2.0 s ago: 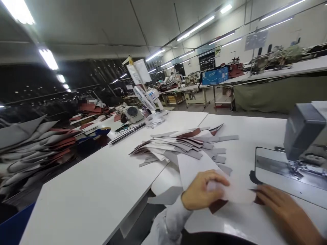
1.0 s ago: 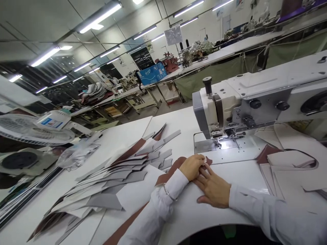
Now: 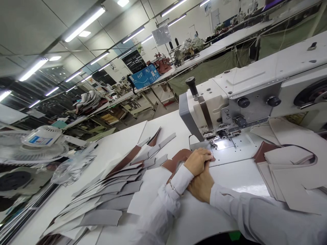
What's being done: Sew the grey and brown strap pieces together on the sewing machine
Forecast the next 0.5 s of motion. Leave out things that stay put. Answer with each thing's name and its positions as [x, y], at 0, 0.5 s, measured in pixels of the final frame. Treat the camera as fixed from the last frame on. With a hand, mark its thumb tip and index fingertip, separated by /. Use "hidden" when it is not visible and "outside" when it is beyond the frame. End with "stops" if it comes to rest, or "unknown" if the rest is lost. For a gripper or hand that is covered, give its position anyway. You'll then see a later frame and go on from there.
curved grey-backed brown piece: [179, 157] [182, 149]
left hand: [210, 161]/[214, 162] [212, 153]/[216, 153]
right hand: [184, 182]/[186, 168] [190, 169]/[187, 159]

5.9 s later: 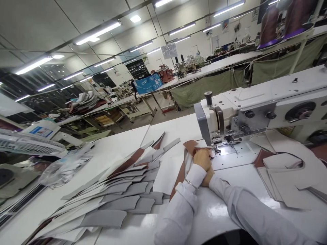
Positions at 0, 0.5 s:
long brown strap piece: [180, 177] [176, 215]
curved grey-backed brown piece: [191, 147] [164, 192]
left hand: [208, 159]/[211, 157] [178, 201]/[180, 199]

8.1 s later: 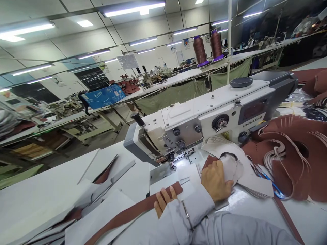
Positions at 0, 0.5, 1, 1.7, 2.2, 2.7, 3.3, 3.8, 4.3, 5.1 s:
long brown strap piece: hidden hidden outside outside outside outside [105, 227] [128, 211] [130, 210] [162, 192]
curved grey strap piece: [228, 163] [229, 161] outside [112, 215] [116, 214] [113, 213] [110, 210] [112, 209] [114, 208] [114, 205]
curved grey strap piece: hidden [234, 166] outside hidden hidden outside [207, 147] [192, 152] [192, 152] hidden
stack of curved grey pieces: [244, 167] [245, 169] [244, 167] [244, 167] [244, 167] [244, 167] [239, 163] [236, 172] stops
left hand: [231, 183]/[222, 169] [216, 156]/[223, 152] [120, 215]/[127, 217] [152, 199]/[158, 194] [157, 197]/[160, 196] [155, 197]/[160, 195] [154, 195]/[158, 193] [155, 195]/[158, 192] [155, 194]/[158, 192] [154, 193]/[157, 190]

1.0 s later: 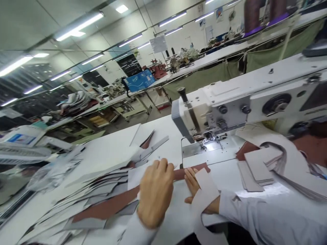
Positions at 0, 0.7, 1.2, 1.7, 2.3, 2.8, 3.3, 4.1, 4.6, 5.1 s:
long brown strap piece: [123, 199] [127, 196] [123, 200] [121, 200] [153, 176] [167, 171] [168, 170] [192, 164] stops
curved grey strap piece: [146, 182] [157, 169] [158, 170] [156, 169] [155, 166] [156, 166] [158, 165] stops
curved grey strap piece: [202, 201] hidden hidden outside [242, 133] [229, 133] [229, 133] hidden hidden hidden
stack of curved grey pieces: [291, 160] [291, 160] [291, 160] [291, 160] [285, 155] [294, 159] stops
left hand: [170, 169]/[174, 172] [186, 167]/[190, 164] [189, 167]/[191, 166] [187, 166]/[190, 166] [186, 164]/[189, 164] stops

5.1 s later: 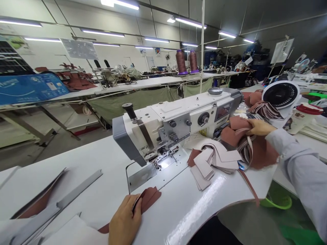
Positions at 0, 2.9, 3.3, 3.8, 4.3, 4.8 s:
long brown strap piece: [147, 199] outside outside outside outside outside
curved grey strap piece: [79, 229] [68, 242] [73, 241] outside outside [81, 236]
stack of curved brown and grey pieces: [240, 135] [221, 149] [212, 150] [210, 153] [202, 153] [202, 153]
right hand: [247, 132]/[247, 126] [235, 149]/[222, 137] [208, 151]/[202, 142] [211, 164]/[203, 151] [183, 224]/[171, 198] outside/[130, 229]

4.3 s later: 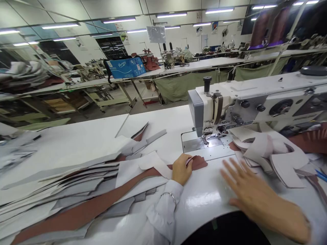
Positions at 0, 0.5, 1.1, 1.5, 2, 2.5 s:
long brown strap piece: [118, 193] [120, 189] [136, 171] [138, 169] [136, 170] [138, 167]
curved grey strap piece: [155, 161] [161, 160] [169, 151] [170, 149] [172, 146] [174, 143]
left hand: [190, 160]/[193, 160] [192, 160]/[196, 161] [199, 158]/[205, 157] [199, 156]/[205, 157] [200, 154]/[204, 155] [201, 151]/[205, 152]
right hand: [228, 193]/[221, 168] [180, 196]/[183, 173] [178, 181]/[179, 168] [178, 183]/[182, 165] [181, 175]/[186, 162] [182, 169]/[187, 158]

